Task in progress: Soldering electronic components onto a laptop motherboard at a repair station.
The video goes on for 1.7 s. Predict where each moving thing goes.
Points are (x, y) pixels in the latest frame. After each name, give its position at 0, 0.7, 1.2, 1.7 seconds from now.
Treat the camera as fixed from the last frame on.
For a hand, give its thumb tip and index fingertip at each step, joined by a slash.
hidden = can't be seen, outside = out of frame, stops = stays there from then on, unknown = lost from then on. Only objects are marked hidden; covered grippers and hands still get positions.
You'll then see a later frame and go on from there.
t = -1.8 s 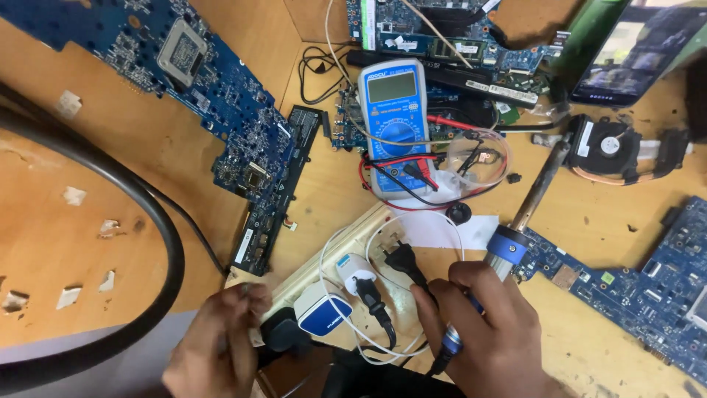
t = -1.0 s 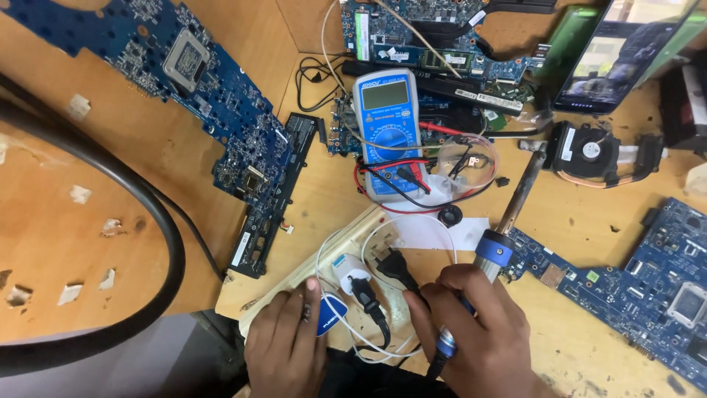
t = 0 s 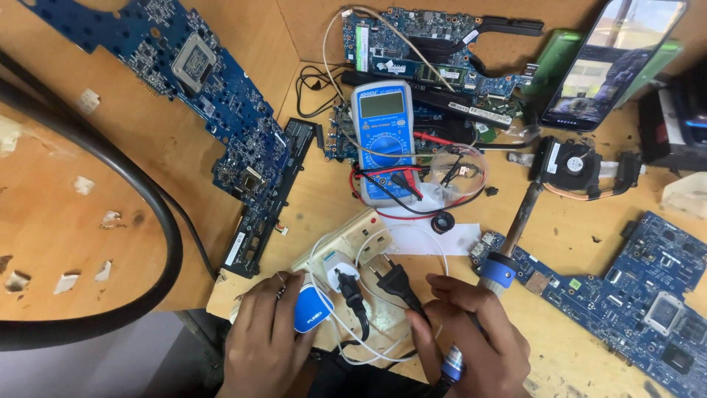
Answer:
soldering iron with blue and grey handle: (498, 271) (493, 271) (416, 319) (343, 308)
blue and white charger: (310, 307) (315, 325) (237, 389) (204, 371)
black two-pin soldering iron plug: (394, 281) (388, 286) (314, 348) (283, 330)
left hand: (323, 316)/(299, 279) (333, 327)/(304, 296) (241, 353)/(226, 341) (221, 379)/(215, 337)
right hand: (412, 309)/(422, 320) (411, 314)/(417, 322) (341, 365)/(366, 384) (294, 345)/(302, 361)

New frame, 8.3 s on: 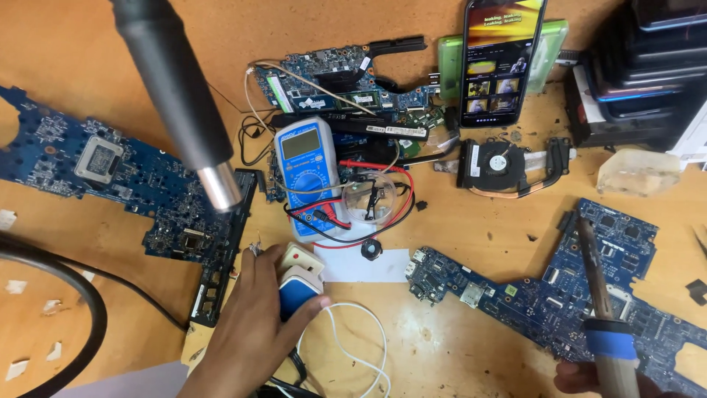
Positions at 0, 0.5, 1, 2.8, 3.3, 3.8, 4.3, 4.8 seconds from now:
soldering iron with blue and grey handle: hidden hidden (597, 339) hidden hidden (561, 387) (555, 386) (537, 378)
blue and white charger: (298, 294) (300, 274) (297, 277) stops
small bundle of solder wire: hidden hidden hidden hidden (427, 337) (421, 320) stops
left hand: (324, 294)/(290, 244) (317, 281)/(285, 253) (317, 283)/(290, 247) unknown

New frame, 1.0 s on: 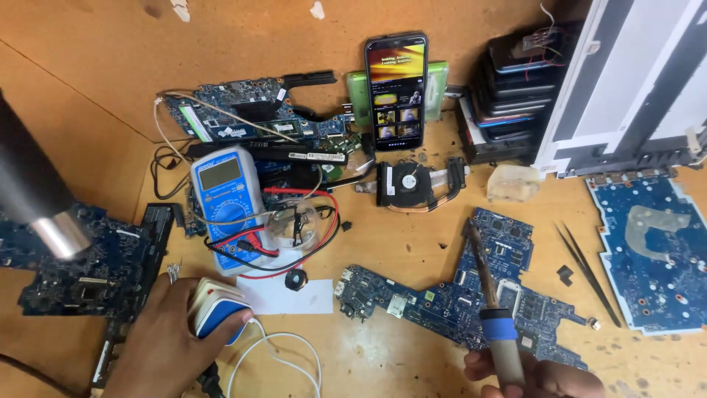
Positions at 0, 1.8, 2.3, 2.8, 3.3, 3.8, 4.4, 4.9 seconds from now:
soldering iron with blue and grey handle: (498, 326) hidden hidden (476, 375) (471, 375) (453, 371) (450, 370) (443, 365)
small bundle of solder wire: hidden hidden (352, 352) (345, 336) stops

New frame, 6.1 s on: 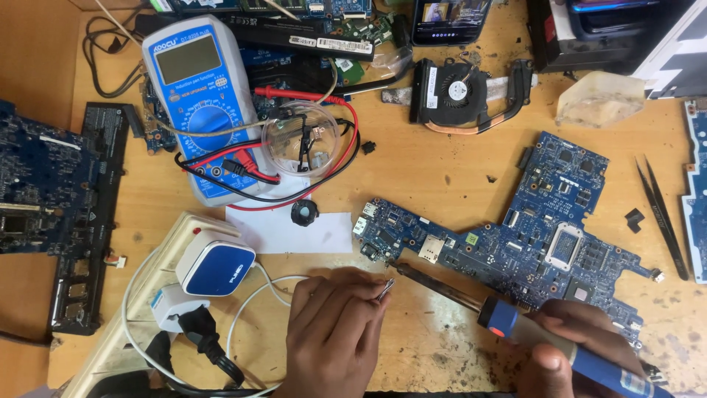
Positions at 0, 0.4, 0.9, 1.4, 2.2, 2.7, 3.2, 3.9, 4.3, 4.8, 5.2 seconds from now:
soldering iron with blue and grey handle: (499, 317) (506, 319) (662, 328) (644, 317) (563, 359) (565, 371) (559, 367) (564, 367) (574, 369) (562, 371) (556, 361)
small bundle of solder wire: (384, 290) (390, 295) hidden hidden (412, 320) (406, 316) stops
left hand: (388, 289)/(375, 316) (391, 300)/(385, 317) (396, 335)/(407, 332) (428, 325)/(419, 322) (426, 318)/(416, 325) (419, 315)/(415, 325) stops
right hand: (539, 339)/(546, 321) (562, 352)/(568, 332) outside/(703, 360) outside/(699, 347) (575, 363)/(598, 380) outside/(634, 396) (590, 397)/(633, 386) outside/(629, 385) (620, 393)/(629, 385) (587, 397)/(626, 390) (593, 395)/(626, 395)

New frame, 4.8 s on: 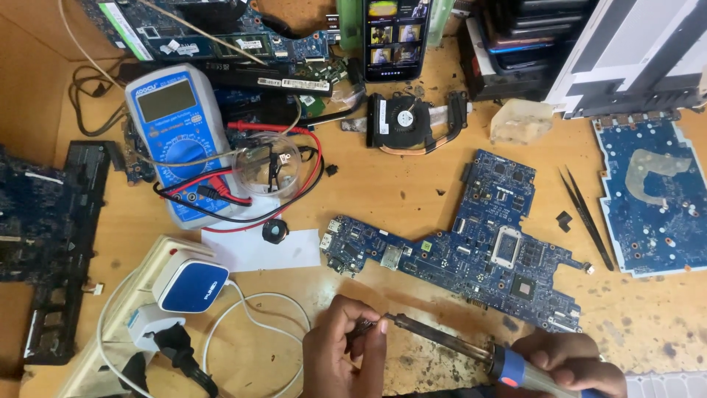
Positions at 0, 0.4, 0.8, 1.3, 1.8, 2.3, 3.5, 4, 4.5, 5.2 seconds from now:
soldering iron with blue and grey handle: (509, 366) (502, 356) (509, 365) (502, 357) (489, 356) (499, 362) (514, 352) (526, 325) (474, 311) (435, 332)
small bundle of solder wire: (368, 323) (369, 323) (370, 321) (370, 322) (368, 322) (369, 322) (372, 319) hidden hidden (335, 298)
left hand: (382, 319)/(380, 330) (380, 322)/(378, 331) (382, 319)/(379, 330) (380, 320)/(379, 330) (381, 319)/(377, 330) (383, 319)/(379, 330) (383, 320)/(381, 331) (419, 378)/(417, 376) (336, 293)/(335, 297) (329, 289)/(333, 289)
right hand: (529, 387)/(562, 377) (532, 383)/(561, 380) (539, 388)/(562, 379) (546, 392)/(561, 380) (518, 383)/(545, 382) (540, 381)/(555, 376) (546, 382)/(569, 376) (540, 337)/(566, 352) (467, 336)/(508, 336) (451, 362)/(478, 349)

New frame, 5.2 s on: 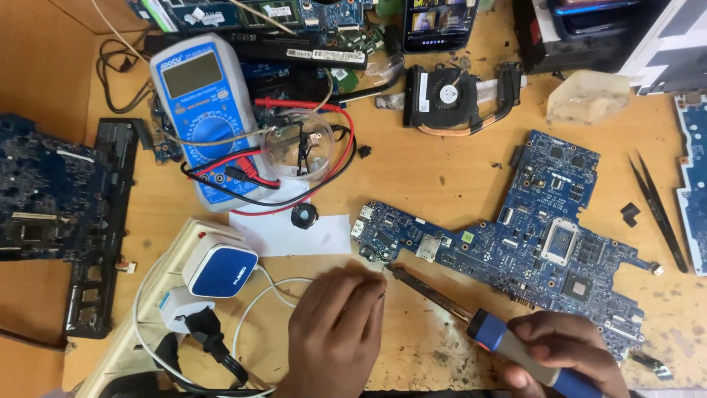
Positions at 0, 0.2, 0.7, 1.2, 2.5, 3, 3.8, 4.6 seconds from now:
soldering iron with blue and grey handle: (487, 331) (485, 333) (483, 336) (478, 342) stops
right hand: (506, 364)/(539, 353) (505, 368)/(536, 357) (503, 377)/(534, 367) (497, 385)/(523, 380) (502, 381)/(526, 377) (498, 383)/(525, 376) stops

